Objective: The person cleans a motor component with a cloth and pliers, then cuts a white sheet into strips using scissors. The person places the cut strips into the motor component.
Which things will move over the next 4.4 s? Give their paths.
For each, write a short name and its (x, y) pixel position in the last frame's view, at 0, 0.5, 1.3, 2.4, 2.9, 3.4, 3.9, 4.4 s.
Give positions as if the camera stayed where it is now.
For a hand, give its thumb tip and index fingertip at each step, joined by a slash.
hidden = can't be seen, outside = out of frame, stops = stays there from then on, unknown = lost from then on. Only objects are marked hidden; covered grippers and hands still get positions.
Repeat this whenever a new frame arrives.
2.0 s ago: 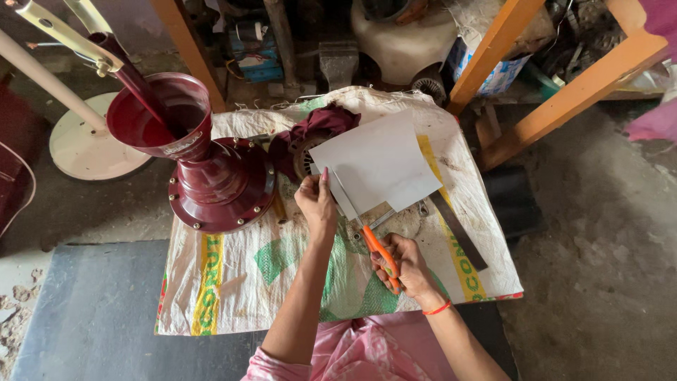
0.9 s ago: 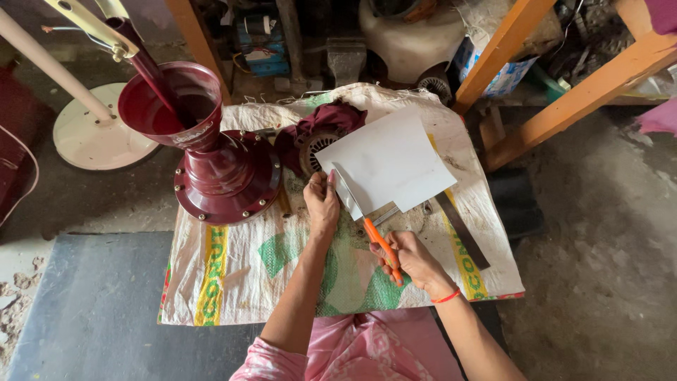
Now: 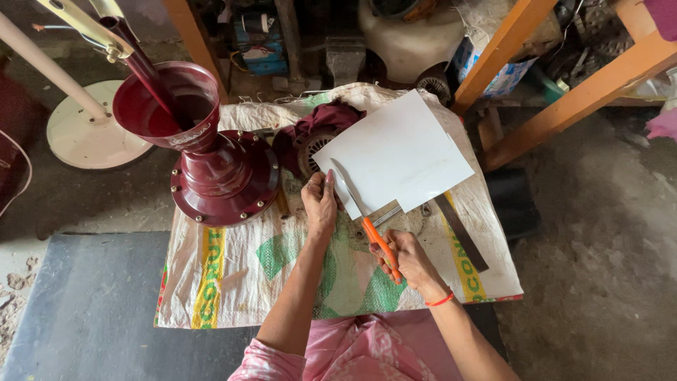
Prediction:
orange-handled scissors: (366, 221) (368, 220) (367, 218) (365, 217) (364, 215) (363, 212) (362, 208) (361, 204)
large white sheet: (394, 155) (396, 158) (393, 164) (388, 171) (390, 173) (392, 173) stops
right hand: (380, 250)/(390, 253) (380, 243)/(391, 249) (377, 247)/(387, 247) (378, 240)/(381, 245) (372, 240)/(373, 240) (370, 238)/(373, 241) (369, 234)/(370, 235) (364, 230)/(367, 231)

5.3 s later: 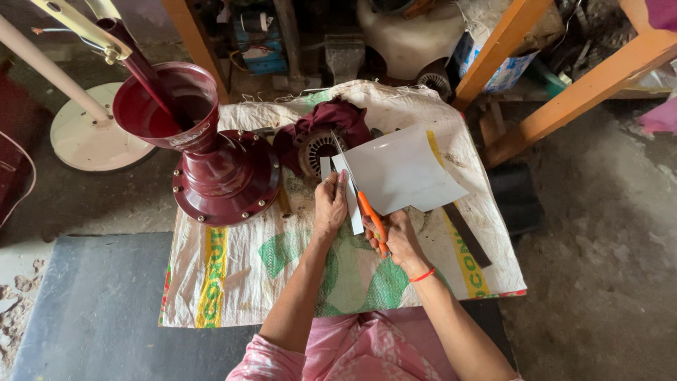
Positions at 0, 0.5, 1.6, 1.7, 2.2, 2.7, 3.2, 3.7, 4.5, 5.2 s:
orange-handled scissors: (361, 195) (363, 194) (410, 189) (414, 181) (405, 167) stops
large white sheet: (403, 170) (407, 173) (418, 167) (421, 159) (428, 151) stops
long white strip: (349, 195) (350, 196) (352, 192) (354, 193) (353, 195) (380, 165) (373, 155) (373, 155) (366, 161) (371, 163)
left hand: (343, 173)/(347, 188) (346, 174)/(347, 190) (342, 171)/(339, 188) (346, 173)/(346, 185) (348, 175)/(348, 185) (332, 173)/(335, 189) (355, 203)/(335, 192) (340, 193)/(339, 190) (357, 193)/(352, 194) (353, 193)/(355, 187)
right hand: (364, 218)/(364, 217) (364, 218)/(364, 218) (407, 203)/(404, 214) (404, 203)/(412, 215) (379, 199)/(393, 194) (369, 183)/(370, 184) (367, 179)/(372, 167) (365, 177)/(368, 178) (357, 184)/(356, 183) (359, 180)/(359, 178)

